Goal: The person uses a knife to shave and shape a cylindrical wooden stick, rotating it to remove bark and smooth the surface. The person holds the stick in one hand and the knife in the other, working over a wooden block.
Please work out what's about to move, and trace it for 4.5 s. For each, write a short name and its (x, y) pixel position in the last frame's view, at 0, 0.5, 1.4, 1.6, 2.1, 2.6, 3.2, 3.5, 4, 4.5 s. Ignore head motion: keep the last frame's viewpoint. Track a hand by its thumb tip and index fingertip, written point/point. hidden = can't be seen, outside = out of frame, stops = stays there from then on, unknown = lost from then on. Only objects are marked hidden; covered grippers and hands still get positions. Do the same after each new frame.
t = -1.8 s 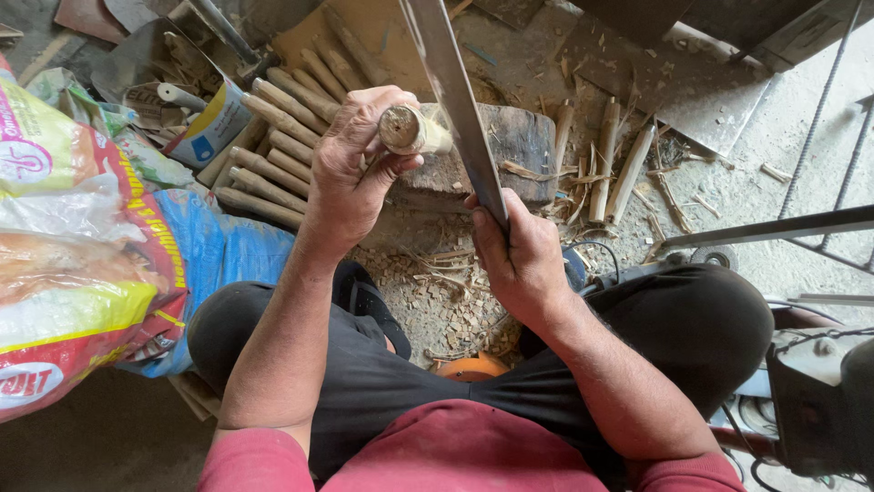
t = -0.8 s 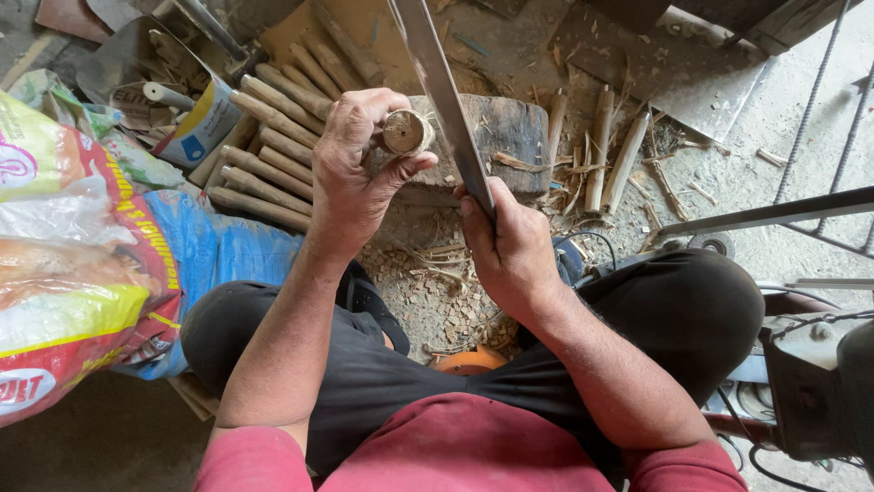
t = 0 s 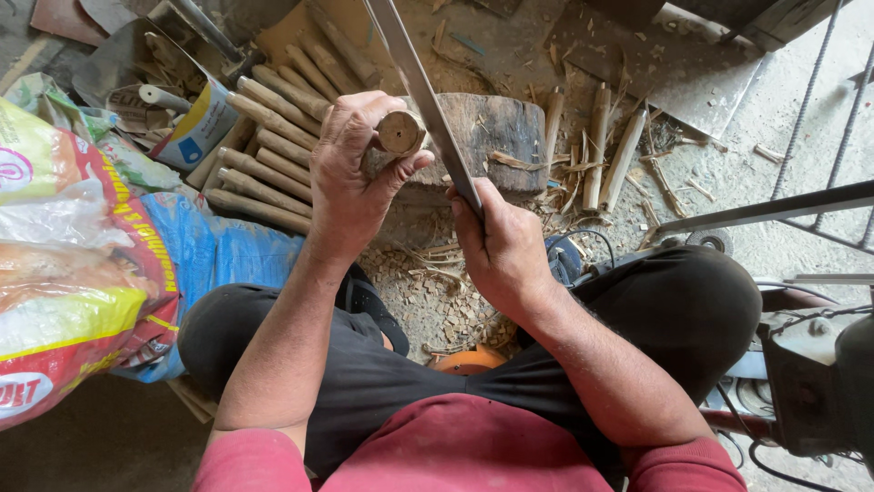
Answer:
thick pale wooden stick: (404, 131) (405, 129) (408, 108) (404, 124) (382, 102) (379, 79) (359, 100) (357, 89) (359, 102) (366, 111)
long knife with red handle: (437, 126) (436, 125) (461, 126) (447, 125) (372, 166) (473, 145) (447, 132) (428, 124) (462, 125) (435, 133)
left hand: (432, 158)/(401, 106) (433, 160)/(402, 111) (430, 134)/(401, 91) (408, 155)/(393, 99) (366, 73)/(389, 74) (389, 92)/(370, 53) (330, 61)/(246, 28) (326, 61)/(258, 27) (329, 82)/(277, 57) (351, 82)/(308, 61)
right hand: (459, 201)/(457, 193) (458, 203)/(458, 189) (464, 186)/(459, 186) (452, 201)/(451, 202) (455, 252)/(456, 238) (479, 216)/(467, 220) (458, 195)/(458, 196) (454, 179)/(459, 181) (454, 178)/(454, 185) (446, 174)/(443, 183)

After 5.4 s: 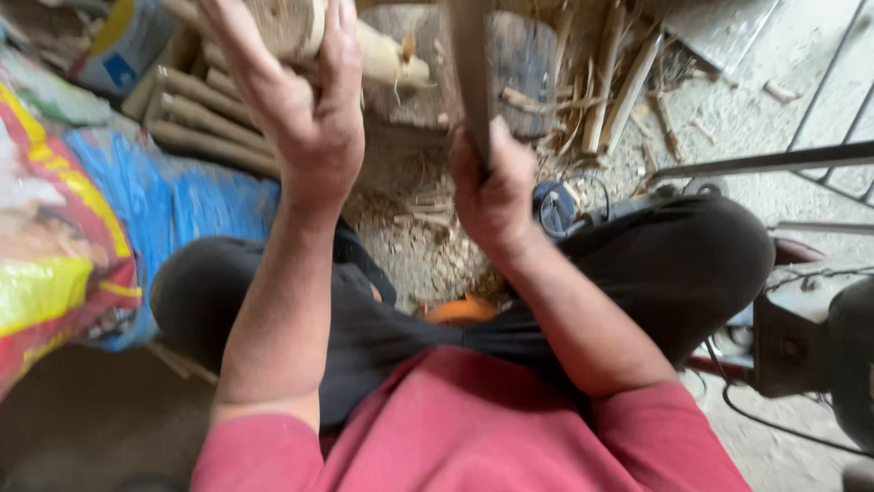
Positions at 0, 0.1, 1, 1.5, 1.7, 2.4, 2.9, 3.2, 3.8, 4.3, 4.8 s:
thick pale wooden stick: (363, 49) (332, 64) (348, 73) (331, 81) (321, 75) (326, 81) (325, 87) (335, 84) (343, 95) (335, 83) (333, 83)
long knife with red handle: (472, 85) (416, 97) (406, 115) (427, 104) (416, 99) (423, 101) (384, 78) (389, 69) (402, 95) (416, 85) (432, 91)
left hand: (341, 37)/outside (343, 28)/outside (320, 62)/(226, 26) (310, 42)/(250, 4) (302, 35)/(243, 23) (303, 39)/(239, 18) (310, 48)/(258, 41) (320, 39)/(267, 27) (326, 43)/(273, 20) (322, 49)/(269, 31) (297, 72)/(253, 51)
right hand: (447, 142)/(446, 149) (429, 147)/(433, 159) (434, 181)/(439, 173) (440, 164)/(439, 165) (436, 163)/(439, 164) (437, 159)/(437, 162) (425, 167)/(431, 176) (423, 154)/(424, 148) (426, 150)/(430, 164) (437, 147)/(444, 155) (450, 155)/(449, 158)

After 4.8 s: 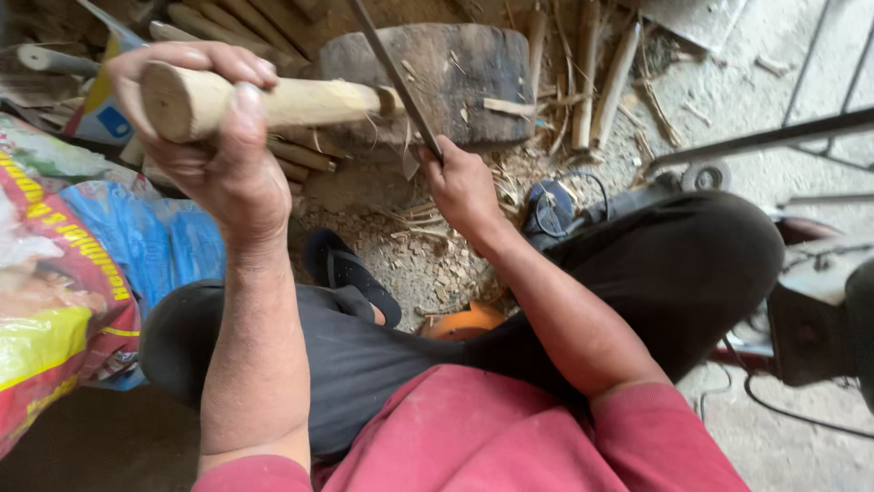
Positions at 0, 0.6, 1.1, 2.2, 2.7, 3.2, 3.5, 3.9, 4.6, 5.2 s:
thick pale wooden stick: (280, 102) (277, 109) (286, 122) (301, 110) (305, 124) (291, 94) (281, 108) (288, 114) (281, 102) (266, 124)
long knife with red handle: (404, 90) (387, 101) (363, 135) (417, 83) (380, 119) (407, 91) (400, 105) (361, 120) (403, 100) (402, 105)
left hand: (240, 96)/(193, 82) (249, 112)/(197, 89) (258, 106)/(214, 98) (261, 105)/(221, 95) (263, 118)/(227, 108) (249, 85)/(210, 87) (241, 86)/(192, 81) (249, 94)/(199, 84) (249, 82)/(200, 75) (204, 77)/(157, 90)
right hand: (431, 153)/(431, 156) (417, 165)/(419, 173) (410, 173)/(414, 175) (437, 143)/(439, 146) (422, 178)/(431, 174) (431, 160)/(439, 163) (419, 169)/(426, 169) (416, 169)/(424, 168) (424, 166)/(431, 164) (433, 172)/(435, 170)

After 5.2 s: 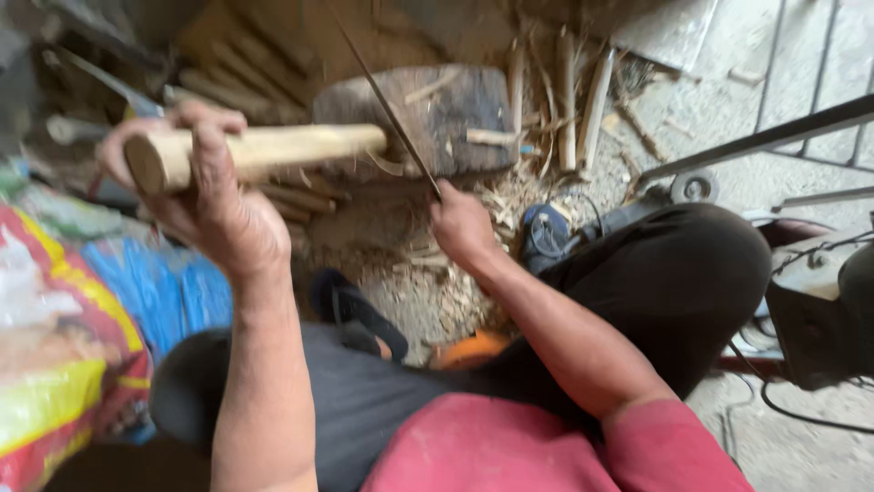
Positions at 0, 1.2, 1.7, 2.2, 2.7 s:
thick pale wooden stick: (262, 148) (275, 137) (293, 122) (197, 109) (289, 129)
long knife with red handle: (397, 126) (358, 129) (376, 126) (480, 106) (371, 113)
left hand: (204, 108)/(163, 121) (234, 119)/(187, 111) (258, 124)/(207, 114) (240, 104)/(245, 91) (226, 114)/(263, 104)
right hand: (428, 188)/(431, 186) (407, 189)/(415, 186) (426, 197)/(429, 191) (476, 141)/(484, 144) (394, 164)/(393, 131)

